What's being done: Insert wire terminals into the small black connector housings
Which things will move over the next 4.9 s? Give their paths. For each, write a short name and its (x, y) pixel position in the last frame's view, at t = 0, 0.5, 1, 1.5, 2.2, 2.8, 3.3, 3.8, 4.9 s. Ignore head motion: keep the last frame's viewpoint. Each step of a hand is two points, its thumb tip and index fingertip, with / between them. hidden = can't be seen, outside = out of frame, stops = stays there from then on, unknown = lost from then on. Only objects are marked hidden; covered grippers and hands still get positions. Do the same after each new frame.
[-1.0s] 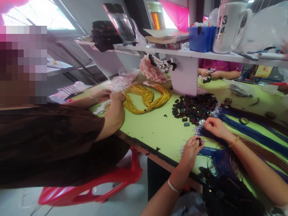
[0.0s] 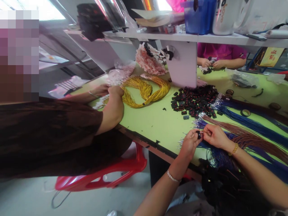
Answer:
small black connector housing: (186, 118) (186, 118) (186, 118) (186, 118) (180, 124) (191, 135) (192, 137) (194, 139) (196, 136)
blue wire with metal terminal: hidden hidden hidden hidden (213, 150) (216, 155) (215, 156) (216, 156) hidden
left hand: (199, 134)/(199, 131) (202, 135)/(200, 132) (210, 147)/(209, 140) (205, 135)/(209, 132) (181, 123)/(181, 120) (192, 135)/(192, 131) (192, 137)/(193, 133) (195, 137)/(194, 134) (198, 134)/(197, 133)
right hand: (206, 135)/(207, 136) (205, 135)/(206, 137) (207, 129)/(209, 133) unknown

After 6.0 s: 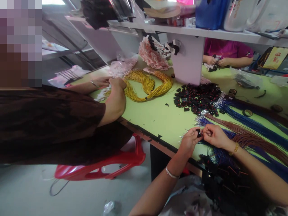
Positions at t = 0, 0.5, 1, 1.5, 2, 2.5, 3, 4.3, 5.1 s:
brown wire with metal terminal: hidden hidden hidden hidden (231, 136) (227, 147) (227, 150) hidden hidden
left hand: (199, 132)/(199, 129) (201, 133)/(200, 130) (202, 133)/(200, 131) (202, 130)/(201, 129) (202, 131)/(201, 129) (202, 131)/(201, 129) (203, 132)/(202, 130) (235, 173)/(234, 157) unknown
right hand: (205, 135)/(208, 136) (204, 136)/(205, 138) (204, 135)/(205, 138) (219, 117)/(220, 120) (207, 117)/(208, 119) (207, 134)/(208, 135) (205, 134)/(206, 136) (202, 136)/(203, 138) (201, 129)/(201, 132)

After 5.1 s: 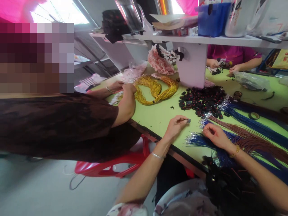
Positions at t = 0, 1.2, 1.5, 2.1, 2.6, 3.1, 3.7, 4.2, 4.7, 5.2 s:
small black connector housing: hidden (200, 134) (201, 137) (199, 137) (203, 136) (201, 133) (201, 133) (203, 135) (205, 134) (205, 135)
purple wire with metal terminal: hidden hidden hidden hidden (238, 143) (227, 146) (225, 151) (226, 153) hidden hidden
right hand: (204, 132)/(205, 134) (206, 135)/(208, 140) (205, 136)/(207, 141) (214, 127)/(214, 126) (217, 124)/(218, 126) (207, 132)/(208, 133) (208, 137)/(209, 138) (207, 136)/(208, 138) (216, 124)/(215, 127) (219, 123)/(218, 124)

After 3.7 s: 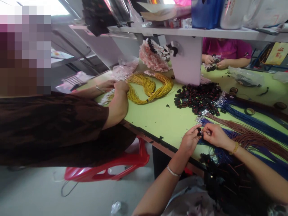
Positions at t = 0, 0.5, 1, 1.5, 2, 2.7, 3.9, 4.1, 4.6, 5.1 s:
small black connector housing: (199, 131) (200, 133) (203, 132) (203, 133) (203, 132) (202, 132) (204, 133) (205, 133) hidden hidden
brown wire with metal terminal: hidden hidden hidden (239, 138) (232, 142) (230, 148) (231, 148) (231, 149) hidden hidden
left hand: (199, 130)/(201, 126) (202, 131)/(202, 128) (204, 131)/(203, 127) (205, 130)/(204, 127) (203, 131)/(203, 128) (203, 131)/(202, 128) (205, 132)/(204, 128) (206, 133)/(204, 129) (220, 155)/(224, 150) (211, 133)/(215, 130)
right hand: (206, 134)/(207, 135) (205, 134)/(205, 136) (213, 121)/(213, 124) (216, 121)/(216, 121) (207, 125)/(208, 127) (209, 131)/(210, 135) (209, 132)/(209, 135) (208, 133)/(210, 136) (215, 124)/(216, 128) unknown

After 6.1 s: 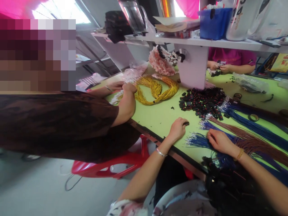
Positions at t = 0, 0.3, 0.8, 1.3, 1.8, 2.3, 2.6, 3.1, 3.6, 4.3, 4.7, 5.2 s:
small black connector housing: (186, 124) (186, 123) (193, 132) (198, 135) (200, 139) (201, 139) (200, 139) (201, 136) (200, 135) (200, 135) (200, 136) (202, 138)
purple wire with metal terminal: hidden hidden hidden hidden hidden hidden hidden (229, 142) (228, 147) (226, 152) (226, 153) (225, 155)
left hand: (185, 125)/(189, 123) (188, 127)/(187, 120) (193, 132)/(192, 128) (198, 135)/(199, 131) (201, 137)/(200, 133) (202, 138)/(200, 136) (201, 137)/(200, 134) (202, 135)/(201, 132) (201, 134)/(200, 131) (201, 135)/(200, 131) (200, 135)/(201, 132) (203, 136)/(201, 133)
right hand: (209, 137)/(210, 140) (209, 135)/(210, 139) (203, 135)/(203, 137) (205, 139)/(207, 142) (204, 140)/(206, 143) (206, 136)/(207, 139) (211, 124)/(213, 125) (206, 122)/(207, 124) (205, 130)/(206, 130) (205, 136)/(206, 138) (207, 138)/(208, 142) (206, 138)/(208, 141)

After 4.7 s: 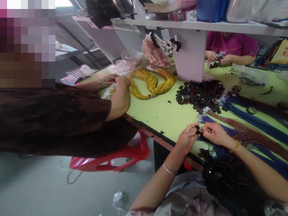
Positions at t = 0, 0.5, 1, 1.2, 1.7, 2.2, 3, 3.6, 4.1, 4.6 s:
small black connector housing: (198, 130) (199, 132) (204, 130) (203, 128) (203, 128) (202, 128) (204, 130) (207, 138) hidden hidden
brown wire with metal terminal: hidden hidden hidden (239, 136) (232, 135) (230, 145) (229, 147) hidden hidden hidden
left hand: (198, 129)/(198, 125) (200, 130)/(199, 127) (205, 129)/(204, 126) (205, 127)/(203, 125) (205, 128)/(203, 125) (204, 127)/(202, 124) (207, 130)/(204, 126) (212, 140)/(213, 134) (256, 202)/(243, 166) (214, 130)/(216, 121)
right hand: (205, 132)/(206, 135) (204, 131)/(206, 135) (211, 121)/(211, 125) (219, 115)/(220, 117) (207, 115)/(208, 117) (209, 128)/(210, 132) (208, 129)/(210, 133) (209, 126)/(211, 131) (200, 143)/(203, 133) (203, 135)/(204, 132)

